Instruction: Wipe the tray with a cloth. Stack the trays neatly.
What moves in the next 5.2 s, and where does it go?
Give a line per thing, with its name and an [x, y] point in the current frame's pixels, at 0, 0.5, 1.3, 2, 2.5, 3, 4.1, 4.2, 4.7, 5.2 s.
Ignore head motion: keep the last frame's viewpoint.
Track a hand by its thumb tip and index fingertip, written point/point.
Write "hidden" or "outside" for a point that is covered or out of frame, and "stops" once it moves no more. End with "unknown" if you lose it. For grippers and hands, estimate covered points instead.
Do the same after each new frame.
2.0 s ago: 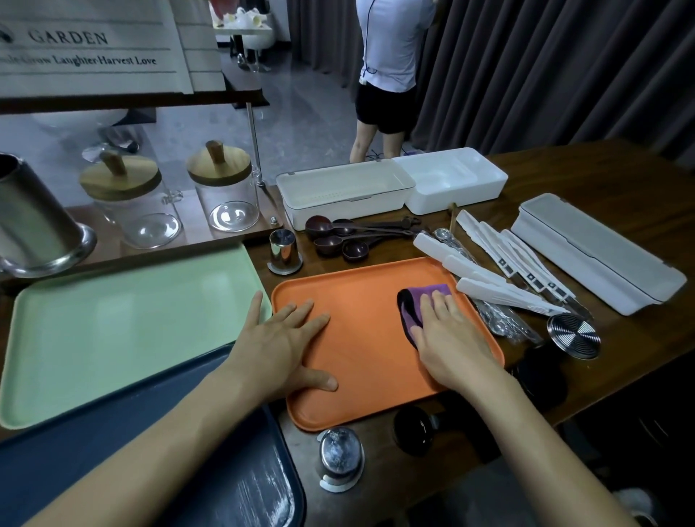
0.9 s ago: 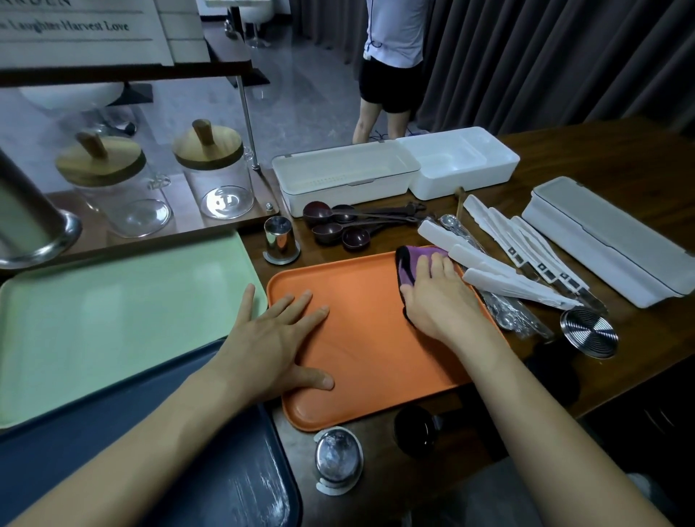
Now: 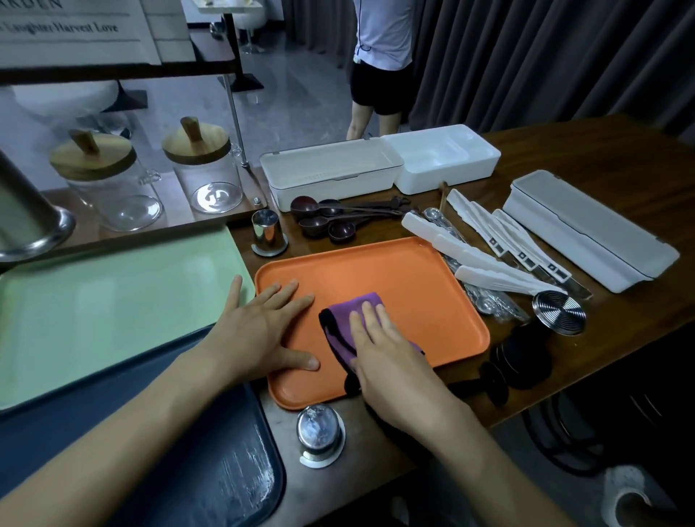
purple cloth with black edging: [350, 326] [418, 315] [314, 326] [339, 311] [402, 322] [635, 275] [631, 323] [631, 323] hidden hidden
left hand: [323, 363]/[314, 286] [314, 368]/[287, 295] [293, 403]/[264, 310] [290, 405]/[265, 310] [352, 383]/[303, 325] [509, 409]/[455, 347] [544, 440]/[460, 353] [535, 461]/[444, 367] outside outside
right hand: [362, 353]/[357, 303] [420, 345]/[424, 292] [328, 349]/[308, 305] [348, 335]/[341, 293] [436, 335]/[423, 316] [667, 301]/[671, 261] [676, 320]/[649, 285] [679, 343]/[645, 293] outside/[151, 462] outside

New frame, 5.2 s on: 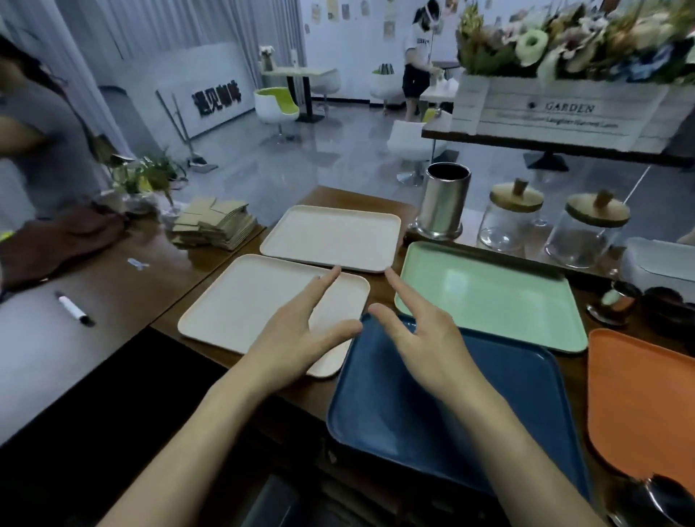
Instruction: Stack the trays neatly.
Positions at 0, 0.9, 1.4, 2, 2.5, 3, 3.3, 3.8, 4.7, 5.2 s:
off-white tray: [331, 237] [331, 237] [333, 239] [335, 219] [338, 209] [338, 207] [322, 201] stops
off-white tray: [271, 310] [271, 310] [271, 310] [271, 310] [271, 310] [271, 310] [271, 310] [271, 310] [280, 311] [283, 300]
left hand: [361, 322]/[341, 261] [298, 243]/[293, 208] [290, 252]/[282, 219] [295, 239]/[297, 206] [308, 228]/[308, 201] [309, 230]/[308, 199] [304, 226]/[305, 195] [272, 274]/[277, 221] [211, 338]/[218, 286] [218, 321]/[221, 274]
right hand: [374, 304]/[387, 262] [338, 247]/[359, 229] [344, 259]/[383, 238] [340, 245]/[375, 225] [345, 236]/[380, 214] [346, 237]/[384, 212] [327, 228]/[358, 203] [300, 279]/[336, 244] [284, 359]/[345, 305] [283, 346]/[344, 290]

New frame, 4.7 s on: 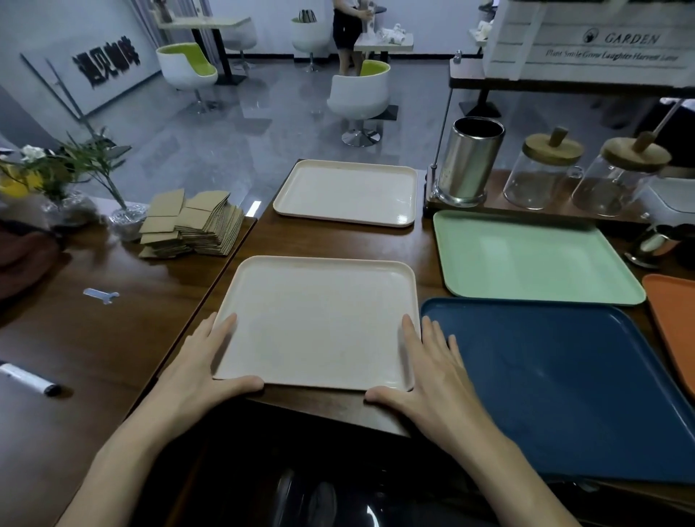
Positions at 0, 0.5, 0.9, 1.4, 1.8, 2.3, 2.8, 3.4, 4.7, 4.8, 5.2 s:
off-white tray: [318, 321] [318, 311] [317, 295] [334, 229] [347, 191] [352, 190] [351, 199] [348, 196] stops
left hand: [263, 380]/[235, 307] [259, 355]/[229, 290] [258, 327]/[227, 267] [277, 246]/[254, 197] [299, 202]/[279, 169] [312, 191]/[295, 167] [314, 209]/[297, 181] [318, 216]/[295, 186] [431, 267]/[433, 237] [473, 303]/[462, 266] [512, 419]/[463, 346]
right hand: [362, 384]/[410, 303] [352, 368]/[399, 284] [344, 338]/[388, 267] [359, 261]/[392, 198] [358, 212]/[395, 162] [360, 205]/[399, 171] [357, 216]/[393, 197] [356, 215]/[404, 182] [494, 288]/[513, 258] [528, 317]/[544, 282] [618, 424]/[620, 361]

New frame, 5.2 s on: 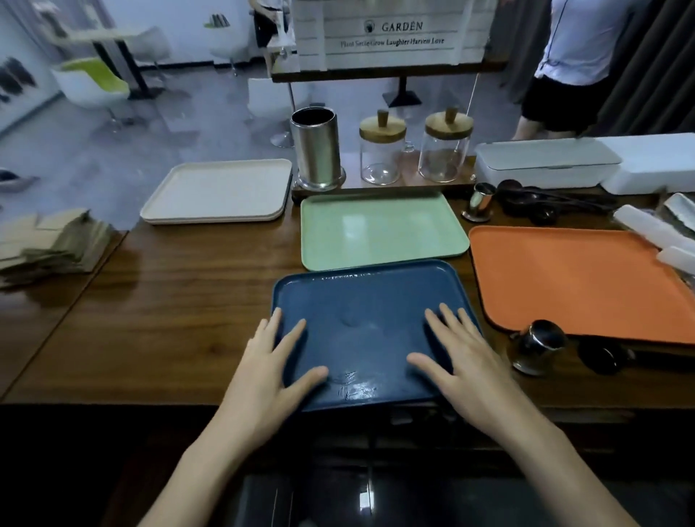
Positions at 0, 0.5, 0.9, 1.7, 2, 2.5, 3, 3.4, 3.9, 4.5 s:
dark blue tray: [371, 331] [371, 331] [362, 334] [285, 321] [209, 294] [170, 205] [202, 177] [210, 182] [216, 186] [217, 183]
left hand: [324, 367]/[300, 314] [333, 390]/[280, 323] [321, 409]/[274, 326] [233, 413]/[197, 327] [156, 375]/[128, 305] [112, 250]/[107, 206] [158, 208]/[153, 173] [166, 208]/[165, 179] [178, 211]/[168, 177] [184, 207]/[164, 179]
right hand: [411, 352]/[428, 302] [420, 365]/[441, 311] [406, 395]/[443, 313] [340, 378]/[351, 306] [261, 340]/[271, 281] [200, 238]/[216, 200] [221, 203]/[238, 172] [222, 204]/[247, 172] [228, 200]/[270, 175] [234, 201]/[267, 180]

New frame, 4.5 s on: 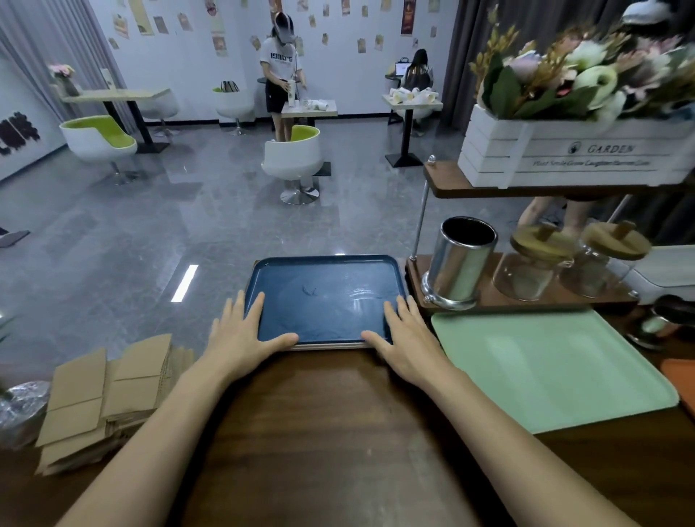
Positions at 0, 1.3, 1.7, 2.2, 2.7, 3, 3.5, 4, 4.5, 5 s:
light green tray: [548, 364] [542, 371] [529, 407] [543, 442] [511, 441] [418, 435] [323, 345] [322, 298] stops
left hand: [296, 333]/[258, 289] [528, 426]/[461, 366] [504, 476]/[435, 394] outside/[466, 441] outside/[402, 431] outside/[312, 443] [273, 421]/[233, 344] [276, 343]/[249, 289] [282, 338]/[254, 291] [280, 339]/[256, 292]
right hand: [365, 328]/[391, 294] [616, 393]/[634, 353] [629, 459]/[642, 402] outside/[654, 439] outside/[617, 425] [511, 524]/[514, 406] [380, 404]/[412, 324] [363, 341]/[399, 288] [354, 338]/[387, 302] [347, 328]/[391, 288]

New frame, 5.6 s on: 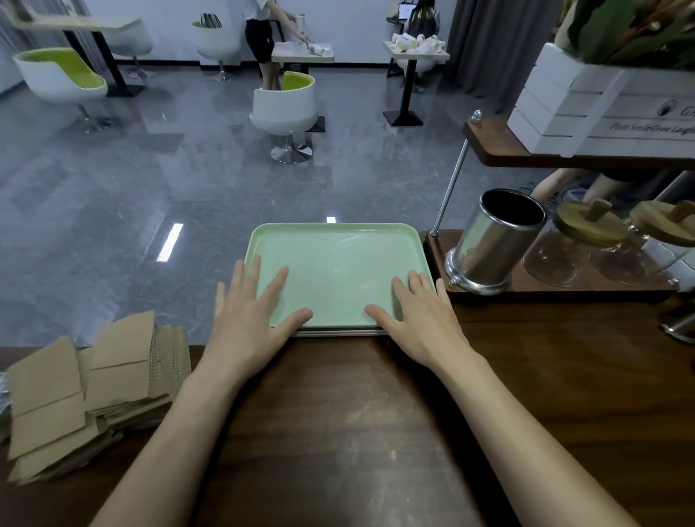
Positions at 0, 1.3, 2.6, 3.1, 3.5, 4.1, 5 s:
orange tray: outside outside [578, 376] [559, 372] [555, 369] [531, 359] [414, 355]
left hand: [309, 308]/[283, 264] outside outside outside/[666, 417] outside/[672, 428] outside/[674, 449] unknown
right hand: [371, 301]/[396, 274] outside outside outside outside outside outside/[648, 430]

